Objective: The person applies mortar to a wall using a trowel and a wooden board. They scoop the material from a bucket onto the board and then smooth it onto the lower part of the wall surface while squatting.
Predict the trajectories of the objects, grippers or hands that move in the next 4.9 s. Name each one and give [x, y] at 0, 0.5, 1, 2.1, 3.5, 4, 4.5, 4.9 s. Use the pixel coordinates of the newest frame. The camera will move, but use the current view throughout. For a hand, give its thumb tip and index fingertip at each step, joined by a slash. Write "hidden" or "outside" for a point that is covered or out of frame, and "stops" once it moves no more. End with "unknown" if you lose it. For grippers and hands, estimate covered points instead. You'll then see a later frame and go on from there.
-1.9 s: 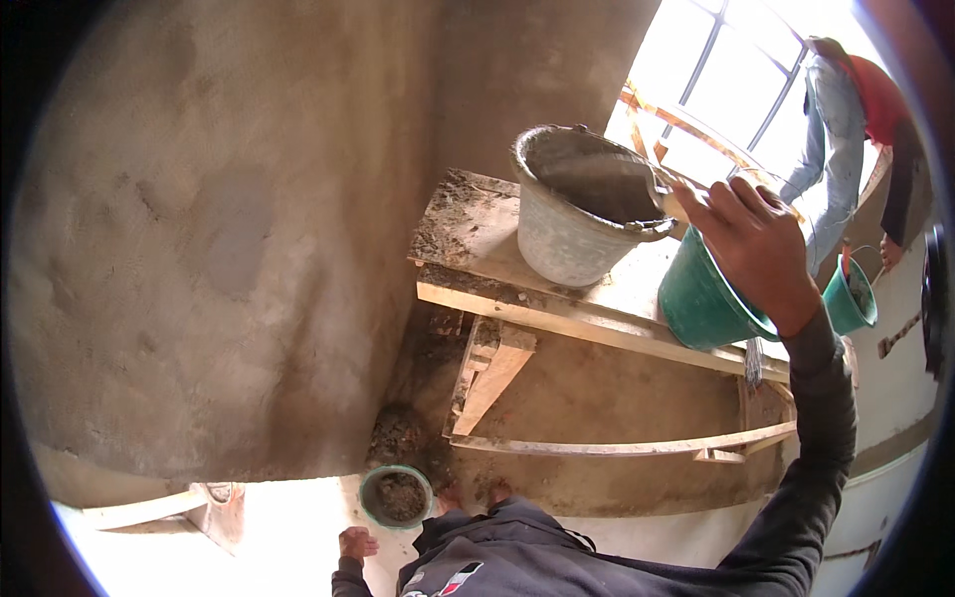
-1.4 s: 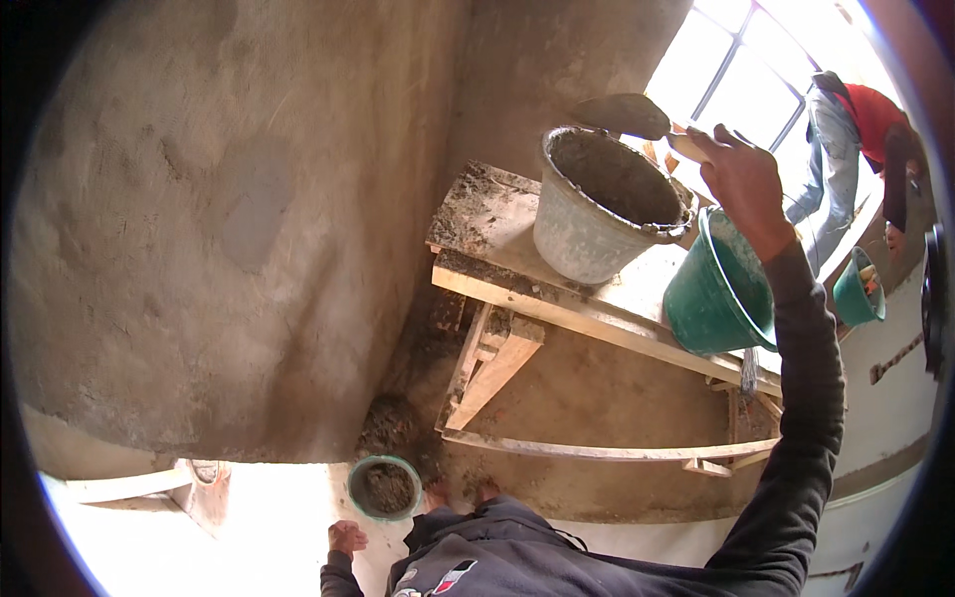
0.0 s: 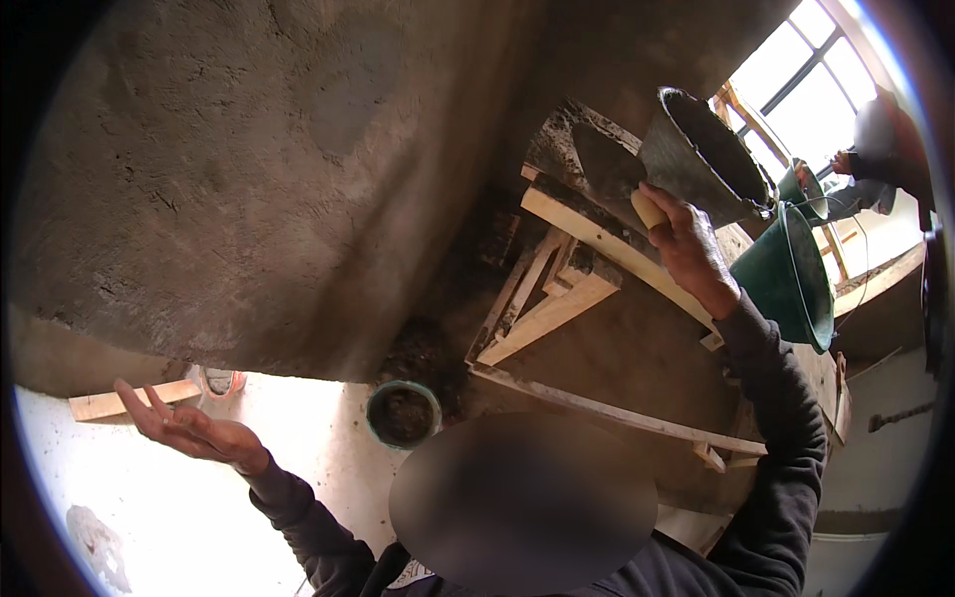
steel trowel with wooden handle: [621, 176] [583, 178] [582, 164] [587, 130] [536, 182] [627, 224] [596, 193] [590, 212]
left hand: [174, 412]/[128, 388] [195, 370]/[146, 353] [196, 343]/[152, 345] [188, 342]/[153, 344] [185, 339]/[155, 345] [186, 336]/[160, 343] [191, 328]/[164, 332] [185, 329]/[144, 342]
right hand: [657, 228]/[649, 186] [622, 221]/[608, 190] [620, 205]/[606, 172] [614, 178]/[605, 150] [604, 274]/[585, 219] [676, 308]/[666, 265] [657, 286]/[637, 238] [611, 289]/[618, 250]

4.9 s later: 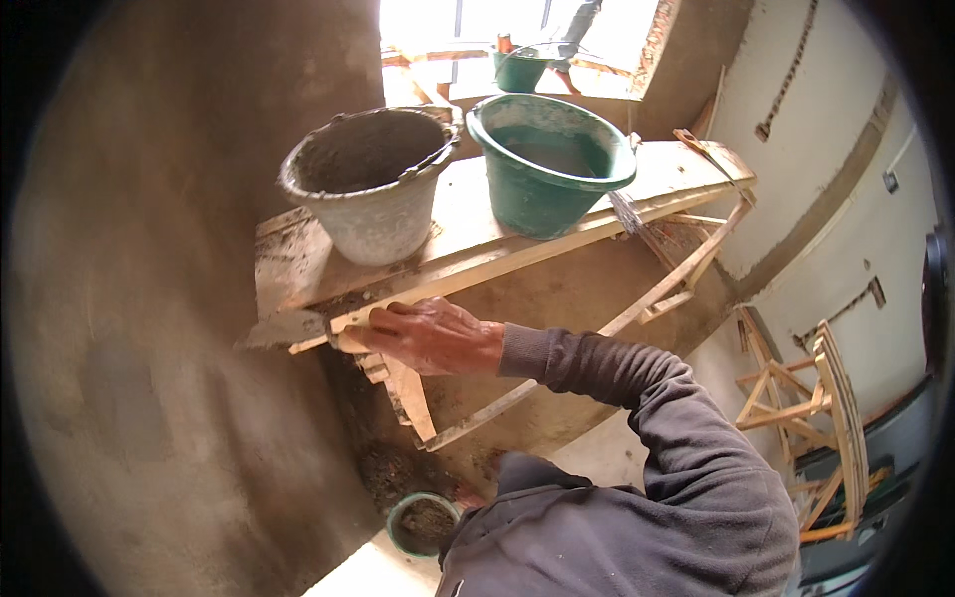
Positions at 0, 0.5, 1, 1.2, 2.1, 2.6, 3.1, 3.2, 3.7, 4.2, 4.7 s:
steel trowel with wooden handle: [306, 330] [281, 364] [310, 384] [338, 369] [348, 353] [348, 344] [322, 330] [317, 332] [327, 339] [343, 382] [499, 426]
right hand: [385, 354]/[350, 333] [380, 388]/[334, 362] [392, 436]/[376, 406] [403, 433]/[395, 407] [407, 414]/[390, 386] [405, 413]/[392, 385] [397, 379]/[366, 347] [398, 372]/[363, 344] [409, 382]/[372, 356] [424, 410]/[385, 388] [526, 433]/[505, 420]

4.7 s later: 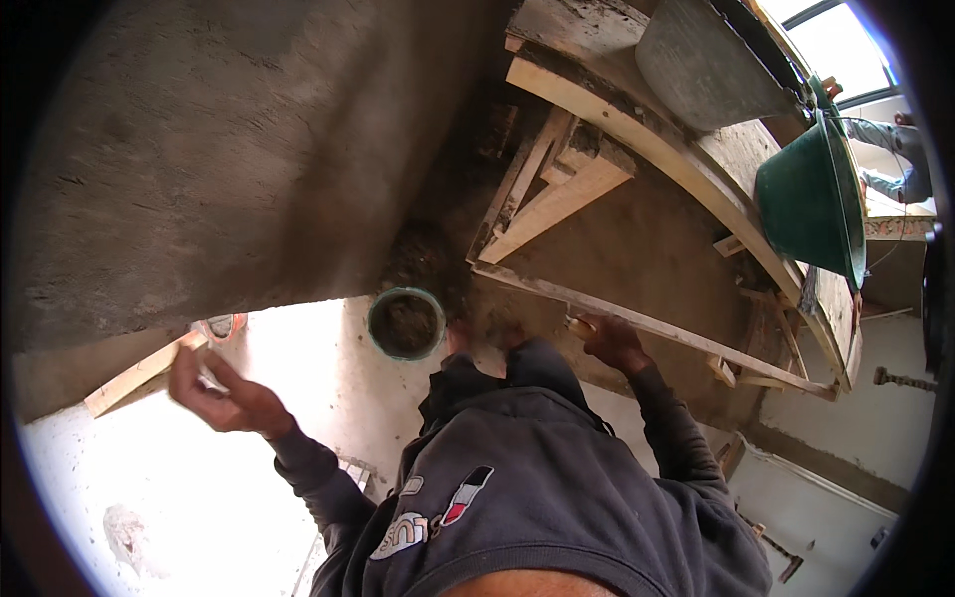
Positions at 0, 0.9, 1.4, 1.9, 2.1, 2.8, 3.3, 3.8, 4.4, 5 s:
steel trowel with wooden handle: [573, 316] [609, 300] [612, 313] [604, 297] [597, 285] [639, 337] [642, 406] [666, 440] [658, 453] [725, 472]
left hand: [208, 349]/[186, 347] [501, 412]/[485, 399] [482, 413]/[472, 412] [448, 415]/[440, 414] [430, 411]/[427, 414] [441, 184]/[446, 178] [473, 156]/[480, 152] [482, 225]/[482, 226] [561, 322]/[555, 324] [693, 344]/[690, 341]
right hand: [586, 345]/[581, 317] [614, 327]/[611, 330] [620, 344]/[619, 344] [614, 318]/[612, 315] [596, 304]/[597, 302] [627, 380]/[629, 378] [619, 425]/[616, 426] [629, 446]/[628, 446] [629, 472]/[628, 472] [705, 473]/[702, 471]

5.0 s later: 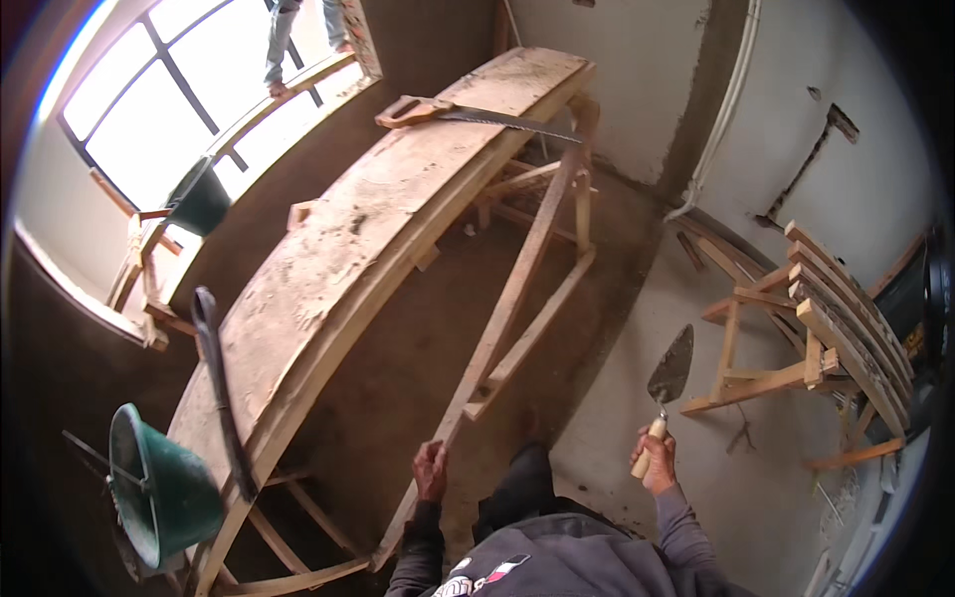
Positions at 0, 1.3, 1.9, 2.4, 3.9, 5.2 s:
steel trowel with wooden handle: [667, 382] [688, 263] [651, 187] [616, 161] [619, 146] [603, 136]
long wooden scaffold bench: [343, 254] [343, 254] [343, 254] [343, 254] [423, 215] [429, 239]
left hand: [441, 449]/[441, 447] [482, 272]/[478, 284] [497, 277]/[496, 284] [509, 307]/[497, 324] [551, 221]/[547, 232] [562, 247]/[556, 252]
right hand: [646, 437]/[644, 434] [691, 284]/[682, 289] [663, 205]/[657, 210] [625, 172]/[619, 181] [634, 152]/[635, 155] [621, 139]/[621, 141]

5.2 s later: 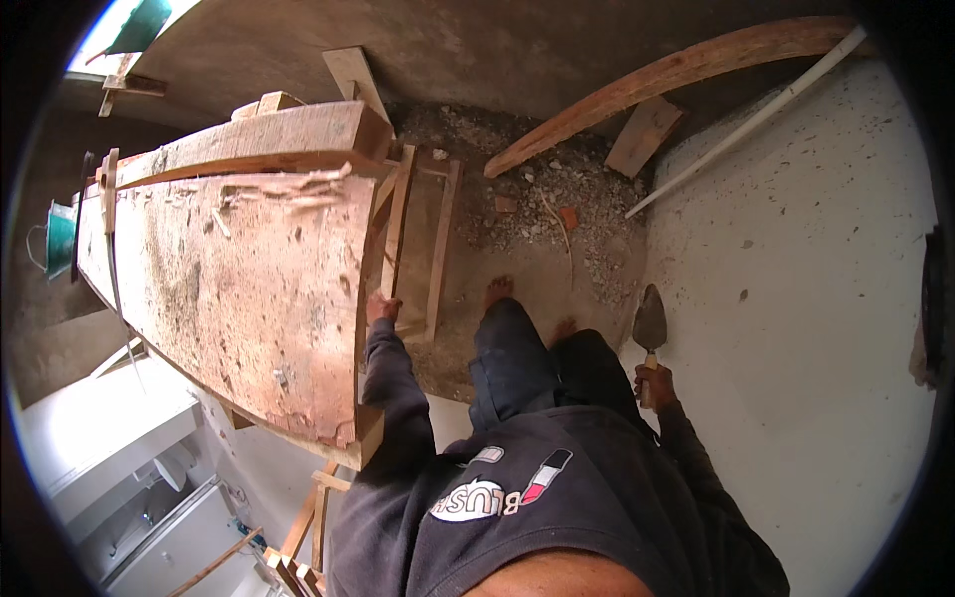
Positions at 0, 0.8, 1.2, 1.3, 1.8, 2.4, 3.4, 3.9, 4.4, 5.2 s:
steel trowel with wooden handle: [651, 331] [654, 309] [652, 292] [651, 291] [639, 269] [613, 247] outside [146, 239] [148, 299] [263, 437]
long wooden scaffold bench: [142, 254] [151, 248] [151, 247] [152, 247] [156, 251] [156, 247] [148, 158] stops
left hand: [399, 301]/[391, 295] [428, 335]/[417, 332] [438, 341]/[428, 337] [440, 341]/[429, 338] [442, 342]/[432, 337] [441, 343]/[431, 338] [479, 385]/[472, 381] [471, 429]/[468, 427] [466, 441]/[465, 439] [356, 433]/[356, 427]
right hand: [640, 372]/[639, 371] [642, 335]/[647, 350] [647, 327]/[652, 341] [647, 326]/[652, 339] [640, 304]/[647, 317] [623, 289]/[625, 290] [544, 52]/[523, 25] [200, 409]/[265, 218] [205, 428]/[236, 279] [286, 474]/[277, 447]

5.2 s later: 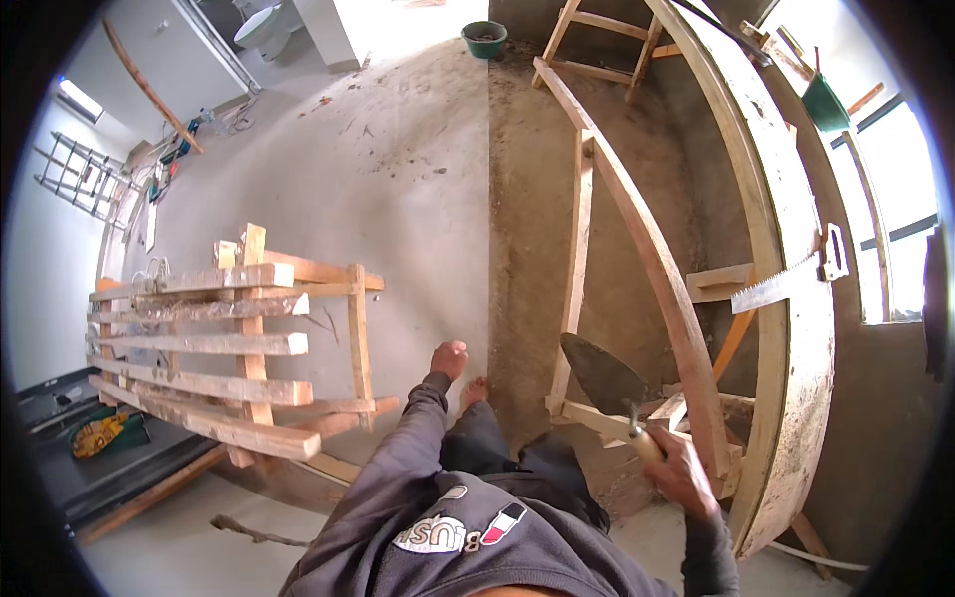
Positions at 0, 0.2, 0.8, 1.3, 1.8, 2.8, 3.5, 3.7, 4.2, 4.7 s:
steel trowel with wooden handle: [615, 388] [601, 362] [573, 226] [560, 154] [549, 173] [526, 95] [534, 59] [537, 56] [532, 39] [538, 50]
left hand: [460, 361]/[460, 356] [462, 333]/[462, 328] [422, 247]/[422, 247] [382, 252]/[380, 259] [356, 155]/[356, 157] [368, 80]/[368, 85] [432, 26]/[435, 30] [444, 21]/[448, 24] [456, 14]/[460, 19] [488, 38]/[490, 43]
right hand: [652, 475]/[649, 441] [607, 426]/[604, 403] [580, 279]/[586, 256] [555, 196]/[567, 191] [537, 201]/[548, 204] [516, 100]/[526, 111] [523, 63]/[535, 69] [527, 60]/[540, 65] [527, 42]/[536, 43] [540, 55]/[541, 53]

